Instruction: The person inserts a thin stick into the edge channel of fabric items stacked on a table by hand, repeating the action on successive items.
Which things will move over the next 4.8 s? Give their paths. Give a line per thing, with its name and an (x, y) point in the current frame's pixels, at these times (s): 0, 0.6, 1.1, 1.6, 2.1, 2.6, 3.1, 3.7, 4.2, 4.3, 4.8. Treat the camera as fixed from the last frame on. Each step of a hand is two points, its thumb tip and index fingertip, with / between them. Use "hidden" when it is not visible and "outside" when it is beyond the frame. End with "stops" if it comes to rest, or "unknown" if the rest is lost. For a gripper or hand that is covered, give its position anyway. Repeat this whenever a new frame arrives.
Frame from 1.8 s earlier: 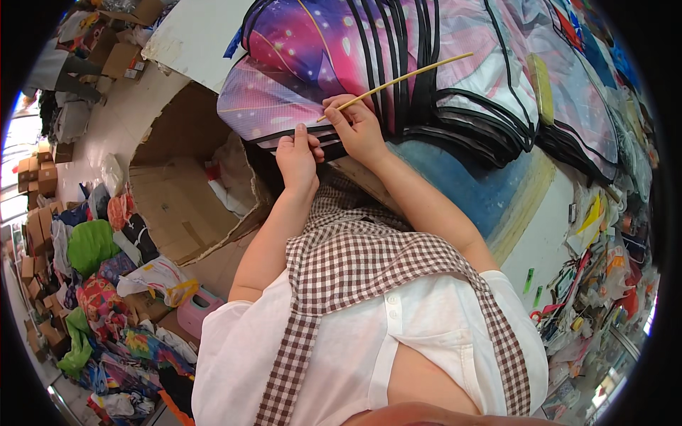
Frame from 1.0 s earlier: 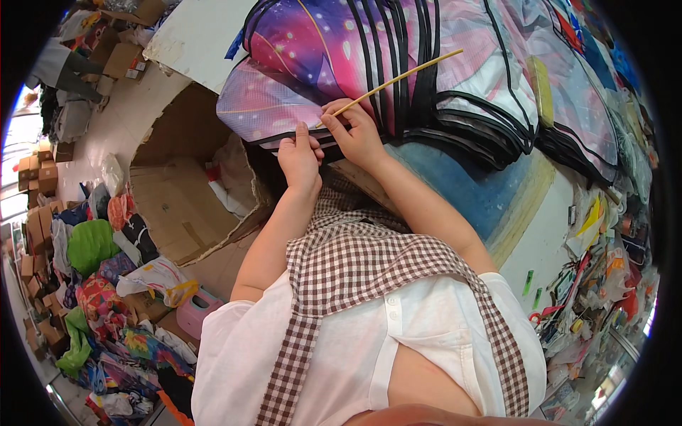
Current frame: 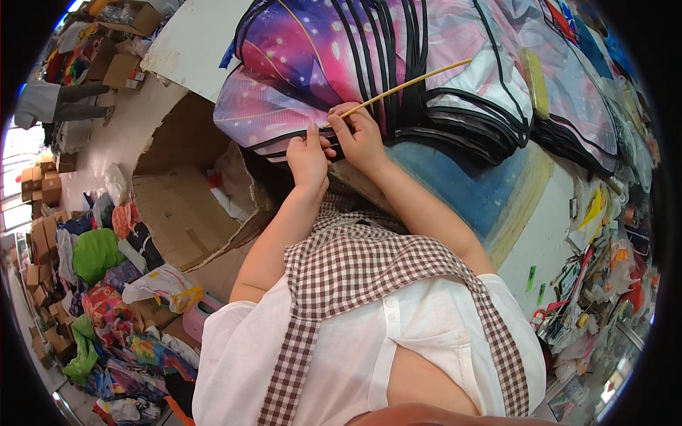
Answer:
thin bamboo stick: (402, 86) (418, 101) (400, 88) (398, 85) (396, 80) (399, 78) (406, 76) (386, 91) (381, 89) (378, 89) (403, 93)
pink and purple butterfly kite fabric: (272, 112) (268, 106) (279, 40) (286, 46) stops
pink and purple butterfly kite fabric: hidden hidden (257, 111) (266, 110) (270, 112) (273, 107) (268, 112) stops
left hand: (312, 123)/(319, 140) (259, 73)/(265, 78) (317, 69)/(313, 55) (323, 143)/(318, 131) (326, 145)/(323, 138) (290, 146)/(289, 135) (286, 134)/(301, 145) (299, 139)/(306, 153) (297, 136)/(302, 149) (297, 136)/(302, 149) (302, 135)/(314, 151)
right hand: (333, 118)/(335, 117) (345, 141)/(344, 140) (343, 136)/(344, 129) (345, 121)/(343, 119) (338, 120)/(336, 118) (341, 118)/(337, 114) (344, 105)/(339, 94) (323, 127)/(324, 123) (321, 130)/(323, 126) (320, 130)/(322, 127) (335, 122)/(336, 120)

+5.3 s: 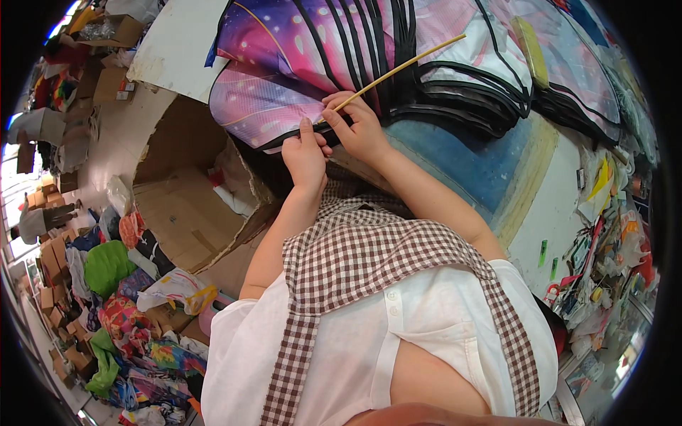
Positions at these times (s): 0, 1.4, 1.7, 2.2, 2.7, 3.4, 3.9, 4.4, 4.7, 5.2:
thin bamboo stick: (391, 72) (388, 65) (384, 69) (387, 71) (388, 64) (364, 71) (398, 74) (399, 74) (407, 93) (398, 60)
pink and purple butterfly kite fabric: (264, 108) (262, 109) (263, 110) (263, 110) (263, 107) (260, 111) (265, 110) (265, 108) (262, 100) (282, 31)
left hand: (304, 119)/(321, 141) (279, 134)/(289, 141) (295, 123)/(309, 141) (291, 129)/(309, 142) (290, 129)/(303, 135) (287, 127)/(307, 143) (309, 120)/(323, 137) (307, 120)/(319, 136) (267, 79)/(272, 88) (306, 82)/(306, 73)
right hand: (327, 114)/(330, 111) (323, 106)/(321, 104) (320, 112)/(321, 108) (323, 110)/(321, 107) (323, 104)/(320, 100) (313, 122)/(316, 114) (333, 108)/(332, 106) (331, 112)/(333, 110) (339, 138)/(340, 135) (340, 110)/(338, 106)

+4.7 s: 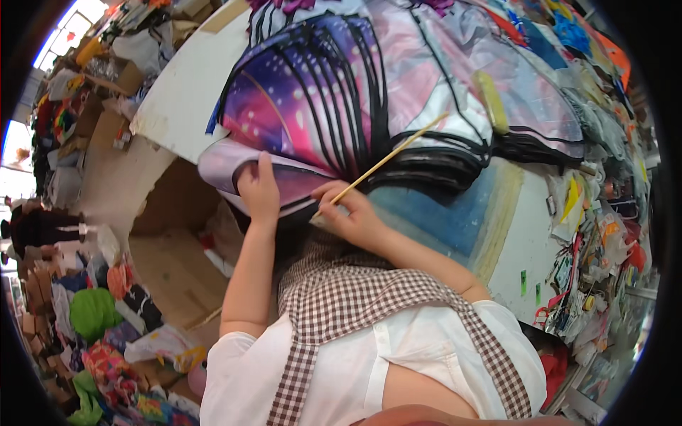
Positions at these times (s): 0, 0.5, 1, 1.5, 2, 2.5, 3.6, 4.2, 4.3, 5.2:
thin bamboo stick: (379, 164) (372, 134) (363, 133) (365, 136) (365, 134) (366, 135) (365, 135) (385, 134) (374, 141) (357, 148)
pink and purple butterfly kite fabric: (256, 173) (272, 109) stops
pink and purple butterfly kite fabric: hidden (247, 178) (254, 180) (256, 182) (255, 178) (250, 180) (258, 179) (265, 178) (261, 177) (258, 183)
left hand: (261, 155)/(265, 163) (294, 158)/(294, 150) (288, 209)/(286, 199) (296, 211)/(295, 202) (266, 210)/(265, 198) (234, 204)/(242, 203) (288, 193)/(297, 210) (284, 196)/(296, 208) (286, 194)/(300, 208) (289, 194)/(302, 211)
right hand: (325, 208)/(325, 205) (324, 183)/(322, 180) (320, 178)/(317, 174) (321, 178)/(318, 174) (319, 177)/(316, 171) (320, 176)/(317, 172) (320, 174)/(315, 170) (319, 171)/(319, 165) (319, 169)/(317, 165) (309, 190)/(310, 184)

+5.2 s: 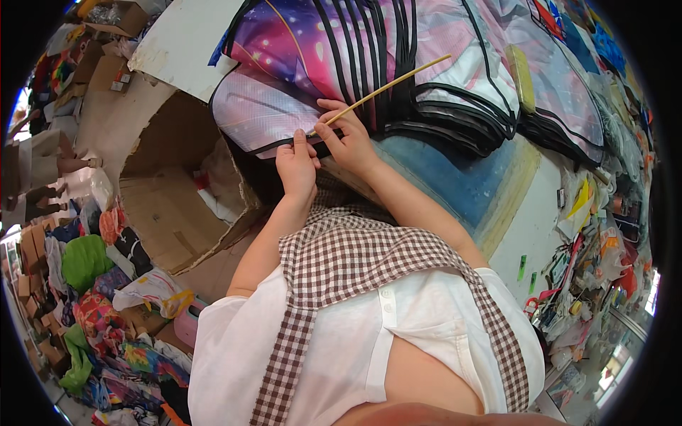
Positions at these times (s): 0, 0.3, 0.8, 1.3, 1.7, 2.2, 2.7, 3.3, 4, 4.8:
thin bamboo stick: (378, 91) (411, 102) (403, 102) (424, 115) (408, 96) (400, 99) (383, 97) (385, 98) (390, 101) (414, 99)
pink and purple butterfly kite fabric: (263, 114) (266, 114) (269, 115) (275, 111) (287, 59) (281, 54) (281, 54) (281, 54) (281, 54) hidden
pink and purple butterfly kite fabric: hidden hidden hidden hidden (271, 125) (271, 125) (259, 124) (261, 121) (267, 118) (284, 56)
left hand: (296, 130)/(309, 150) (304, 130)/(316, 144) (312, 124)/(325, 143) (262, 123)/(270, 133) (294, 55)/(297, 54) (286, 160)/(293, 156) (294, 142)/(307, 161) (295, 142)/(310, 159) (309, 140)/(320, 158) (278, 113)/(285, 113)
right hand: (320, 127)/(321, 121) (339, 117)/(338, 115) (337, 122)/(339, 119) (350, 128)/(349, 126) (343, 124)/(339, 120) (336, 128)/(332, 124) (320, 130)/(318, 125) (318, 137)/(320, 132) (328, 135)/(329, 130) (352, 122)/(346, 117)

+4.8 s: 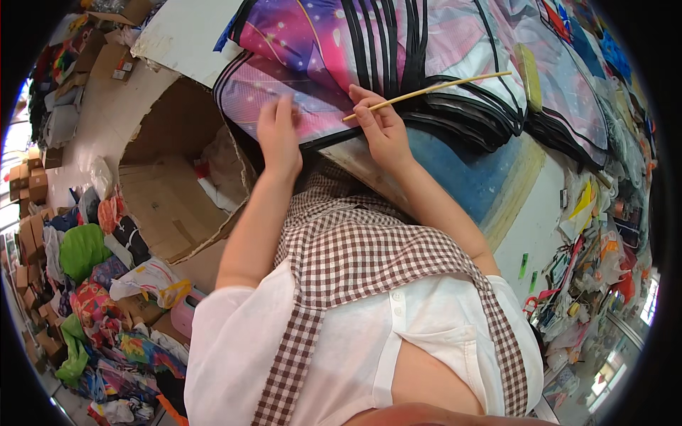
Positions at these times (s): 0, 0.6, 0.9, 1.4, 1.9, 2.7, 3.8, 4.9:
thin bamboo stick: (425, 91) (425, 94) (423, 108) (403, 93) (397, 95) (419, 97) (425, 89) (383, 88)
pink and purple butterfly kite fabric: (279, 98) (279, 98) (279, 107) (276, 109) (275, 108) (281, 106) (297, 41) (297, 41)
left hand: (286, 98)/(293, 99) (305, 155)/(305, 169) (289, 148)/(297, 153) (312, 131)/(323, 150) (311, 130)/(322, 149) (328, 127)/(342, 145) (283, 130)/(289, 129) (300, 126)/(314, 151)
right hand: (362, 110)/(355, 105) (363, 112)/(356, 107) (367, 124)/(360, 119) (338, 120)/(336, 119) (332, 128)/(336, 126) (352, 121)/(354, 120) (361, 116)/(356, 113) (323, 124)/(324, 120)

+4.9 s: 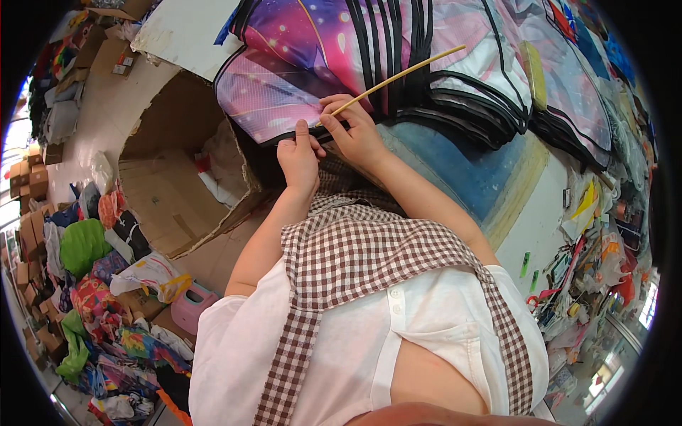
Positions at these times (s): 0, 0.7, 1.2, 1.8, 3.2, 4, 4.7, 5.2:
thin bamboo stick: (386, 82) (412, 88) (402, 86) (421, 71) (401, 75) (384, 76) (381, 77) (405, 81)
pink and purple butterfly kite fabric: (269, 100) (274, 99) (274, 98) (296, 37) stops
left hand: (301, 121)/(315, 146) (319, 119)/(331, 140) (319, 118)/(329, 143) (312, 55)/(321, 52) (308, 139)/(316, 135) (295, 116)/(302, 134) (293, 118)/(301, 136) (310, 116)/(320, 136)
right hand: (325, 118)/(326, 114) (344, 113)/(345, 111) (338, 118)/(341, 114) (351, 104)/(347, 100) (339, 103)/(332, 100) (319, 113)/(321, 111) (317, 115)/(320, 112) (335, 107)/(337, 105)

